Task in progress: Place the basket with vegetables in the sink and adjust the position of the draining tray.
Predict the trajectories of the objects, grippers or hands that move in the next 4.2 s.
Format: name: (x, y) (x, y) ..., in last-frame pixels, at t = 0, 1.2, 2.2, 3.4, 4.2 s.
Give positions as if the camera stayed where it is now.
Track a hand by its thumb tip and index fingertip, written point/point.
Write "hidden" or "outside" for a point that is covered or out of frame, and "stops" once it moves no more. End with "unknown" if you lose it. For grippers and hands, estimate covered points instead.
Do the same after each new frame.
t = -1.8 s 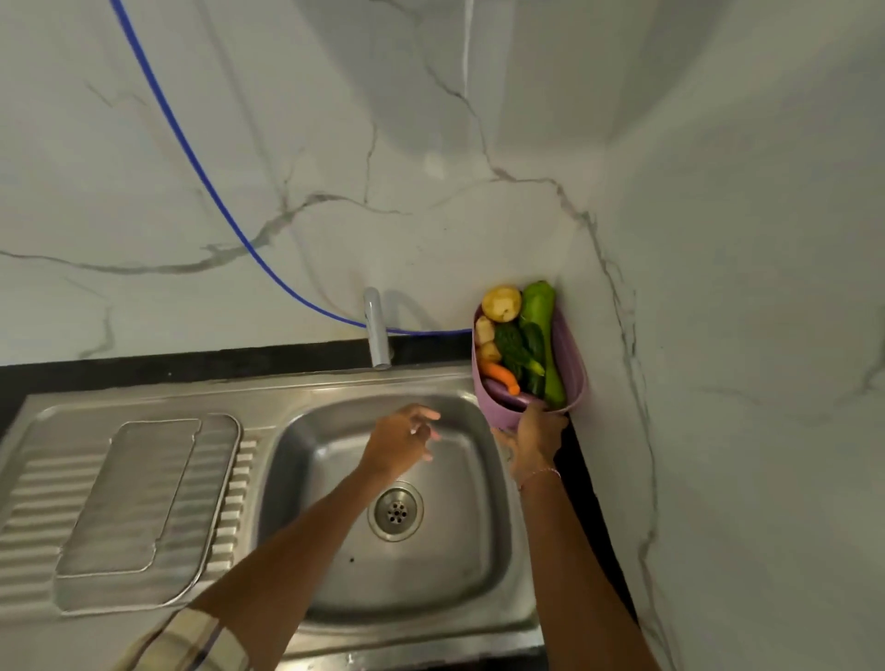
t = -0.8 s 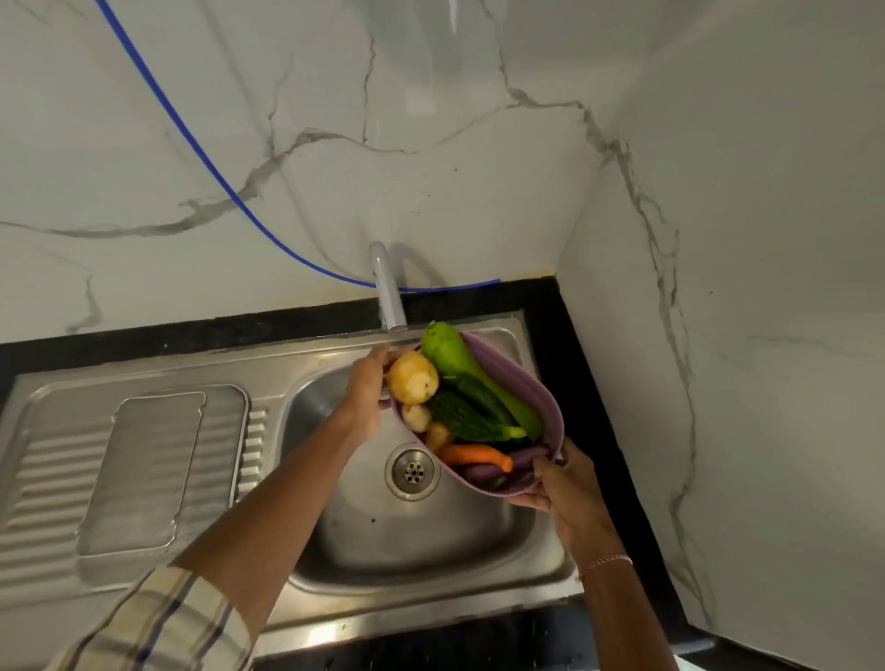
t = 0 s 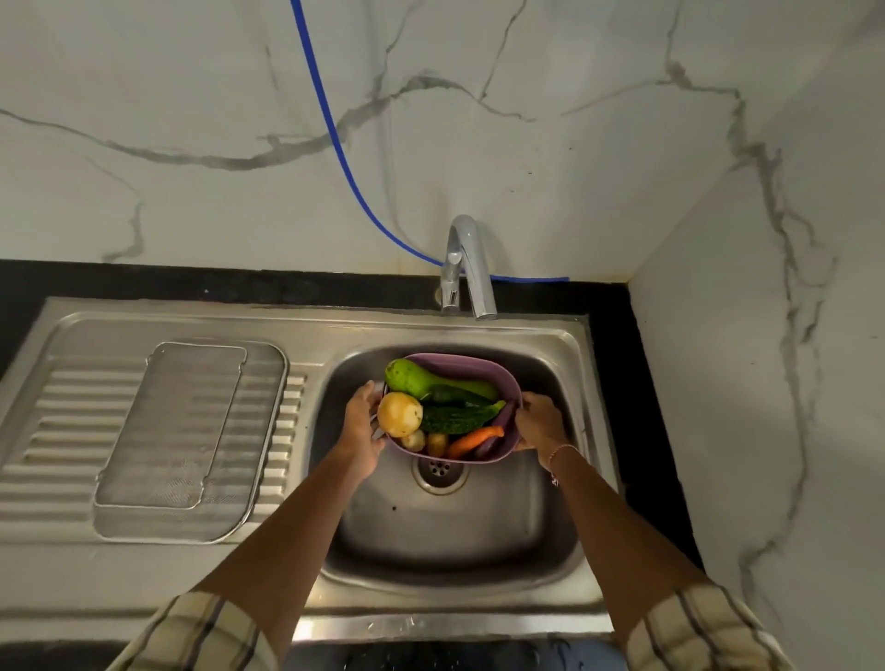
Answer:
purple plastic basket of vegetables: (451, 410) (427, 417) (427, 417) (427, 417) (459, 418)
steel mesh draining tray: (191, 440) (191, 440) (191, 427) (217, 435) (200, 437)
light green bottle gourd: (436, 383) (408, 394) (408, 394) (408, 394) (437, 396)
left hand: (376, 384)/(395, 388) (79, 399)/(126, 432) (75, 425)/(103, 402) (127, 433)/(145, 410) (389, 440)/(390, 408)
right hand: (520, 414)/(505, 410) (247, 414)/(251, 418) (261, 418)/(259, 434) (328, 425)/(298, 430) (502, 429)/(496, 409)

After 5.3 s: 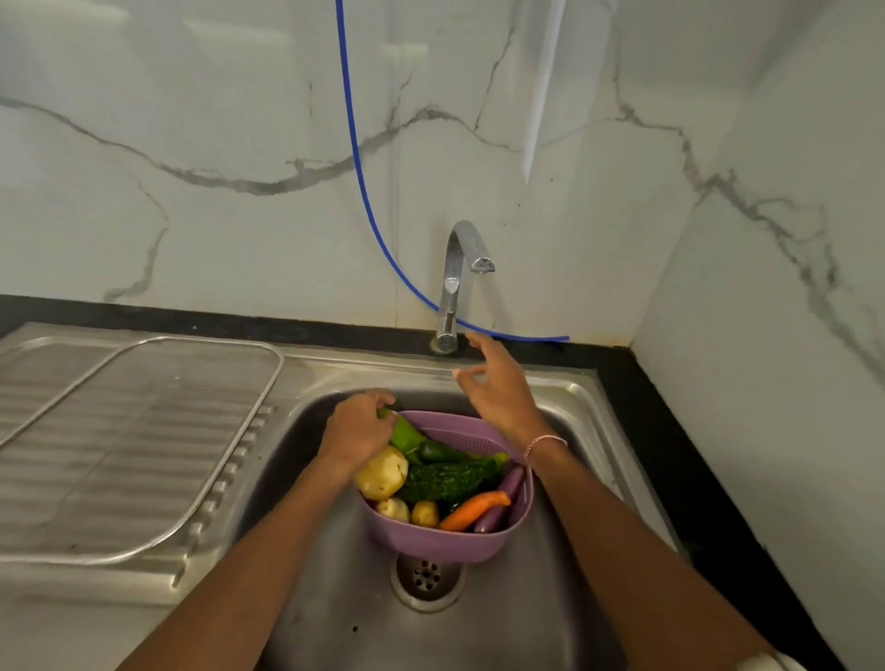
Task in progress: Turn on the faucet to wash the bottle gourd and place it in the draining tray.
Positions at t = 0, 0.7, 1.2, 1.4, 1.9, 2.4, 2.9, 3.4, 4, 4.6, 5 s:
light green bottle gourd: (418, 443) (412, 438) (412, 441) (411, 439) (408, 435) (431, 415) (436, 385) (435, 382) (431, 426) (435, 431) (418, 458)
left hand: (391, 414)/(393, 398) (390, 425)/(389, 399) (388, 426)/(390, 402) (389, 426)/(390, 402) (396, 427)/(383, 403) (436, 426)/(426, 391) (455, 419)/(426, 358) (456, 398)/(429, 350) (445, 409)/(449, 400) (476, 448)/(430, 410) (448, 478)/(449, 443)
right hand: (455, 372)/(466, 331) (443, 333)/(447, 322) (452, 365)/(426, 329) (469, 366)/(432, 332) (438, 442)/(431, 437) (414, 447)/(427, 390) (428, 367)/(460, 325) (428, 337)/(467, 284) (444, 347)/(468, 311) (472, 335)/(446, 349) (465, 363)/(440, 361)

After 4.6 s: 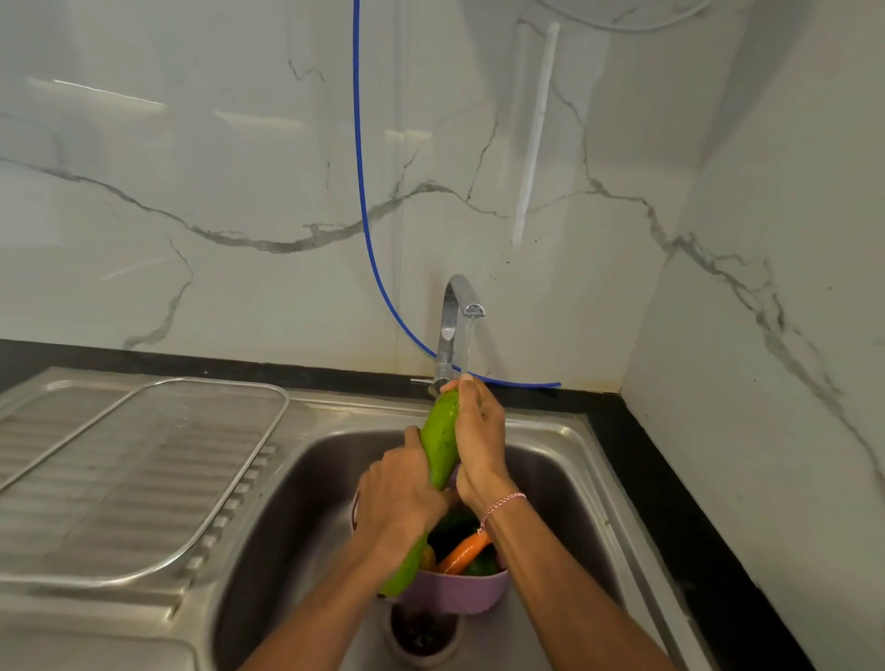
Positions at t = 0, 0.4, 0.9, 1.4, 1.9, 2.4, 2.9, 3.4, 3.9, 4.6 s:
light green bottle gourd: (431, 470) (414, 497) (420, 470) (403, 482) (400, 475) (414, 485) (430, 495) (438, 489) (435, 489) (452, 473)
left hand: (470, 485)/(426, 448) (443, 514)/(444, 480) (471, 472)/(434, 443) (456, 482)/(426, 439) (458, 460)/(424, 434) (465, 494)/(431, 464) (468, 490)/(456, 486) (464, 503)/(453, 494) (464, 506)/(453, 483) (451, 522)/(433, 470)
right hand: (466, 375)/(441, 388) (459, 401)/(436, 400) (467, 375)/(444, 402) (442, 415)/(435, 417) (437, 399)/(435, 413) (440, 404)/(445, 417) (444, 408)/(451, 406) (448, 412)/(444, 405) (432, 418)/(437, 421) (448, 417)/(459, 421)

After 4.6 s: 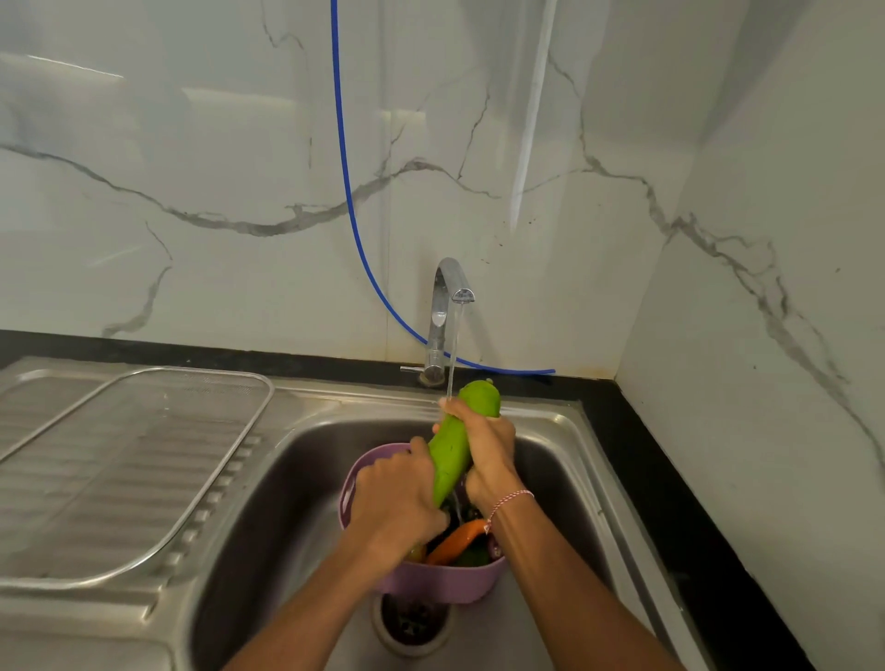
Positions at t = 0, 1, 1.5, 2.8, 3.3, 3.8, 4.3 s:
light green bottle gourd: (442, 463) (430, 456) (437, 452) (447, 434) (466, 418) (443, 425) (449, 421)
left hand: (441, 513)/(423, 461) (451, 489)/(433, 472) (454, 498)/(428, 448) (450, 471)/(424, 451) (457, 451)/(429, 421) (413, 407)/(436, 450) (437, 425)/(407, 436)
right hand: (439, 406)/(450, 410) (426, 402)/(421, 407) (449, 390)/(443, 405) (434, 404)/(438, 408) (445, 401)/(448, 408) (422, 398)/(412, 417) (431, 393)/(430, 408)

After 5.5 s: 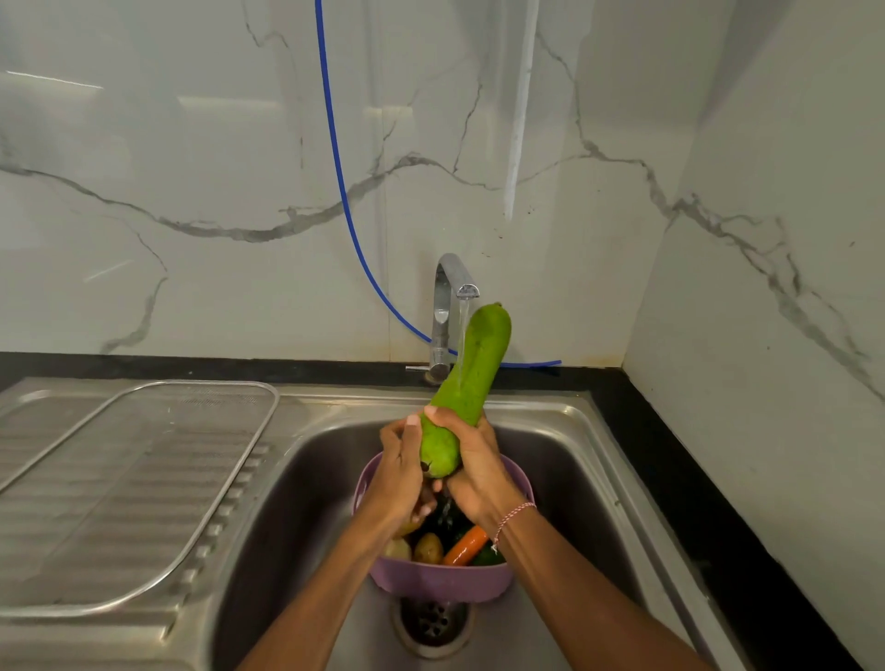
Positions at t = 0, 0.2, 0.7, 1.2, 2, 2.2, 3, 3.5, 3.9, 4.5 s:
light green bottle gourd: (465, 389) (461, 395) (409, 431) (386, 416) (371, 421) (369, 417) (370, 409) (395, 406) (386, 420) (389, 423)
left hand: (412, 415)/(419, 428) (416, 418)/(418, 432) (410, 408)/(407, 408) (396, 418)/(376, 404) (405, 414)/(402, 414) (411, 417)/(398, 412) (381, 396)/(389, 407) (378, 399)/(410, 404) (376, 409)/(405, 414) (389, 409)/(411, 416)
right hand: (422, 412)/(432, 399) (424, 424)/(437, 407) (412, 458)/(414, 425) (452, 382)/(447, 393) (457, 379)/(437, 398) (459, 381)/(446, 406) (451, 392)/(427, 382) (457, 396)/(434, 360) (446, 381)/(417, 370) (456, 391)/(425, 384)

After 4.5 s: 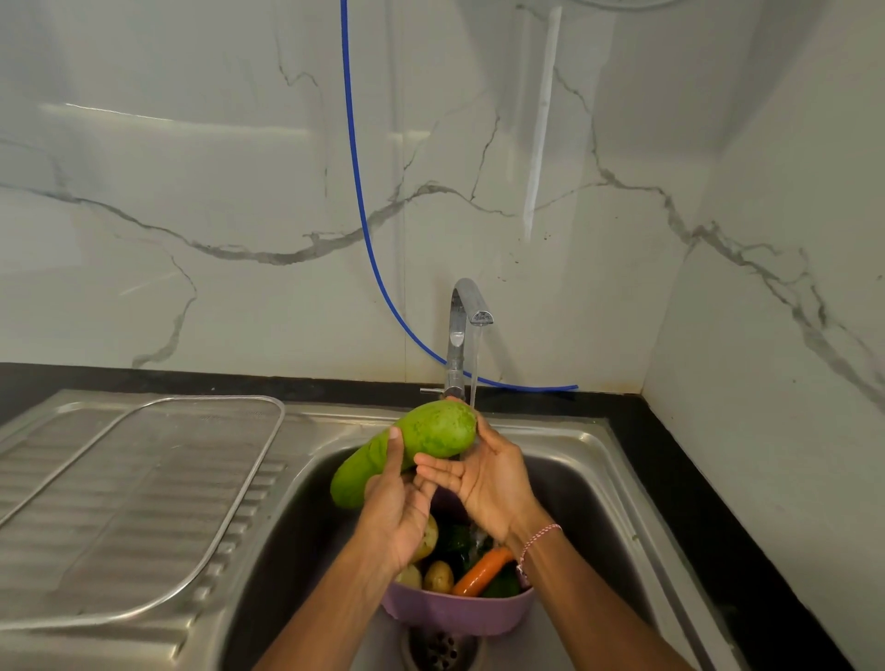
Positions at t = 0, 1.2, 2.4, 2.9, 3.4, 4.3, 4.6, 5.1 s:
light green bottle gourd: (402, 445) (416, 476) (401, 380) (373, 383) (248, 403) (37, 522) (51, 517) (46, 524)
left hand: (402, 432)/(424, 439) (405, 419)/(383, 406) (444, 348)/(410, 271) (406, 360)/(377, 278) (260, 410)/(225, 321) (73, 583)/(34, 490) (68, 580)/(36, 499) (274, 486)/(273, 468)
right hand: (470, 415)/(439, 407) (457, 548)/(445, 496) (404, 433)/(430, 377) (380, 425)/(418, 354) (307, 465)/(313, 374) (159, 472)/(103, 446) (173, 474)/(121, 442) (336, 457)/(320, 454)

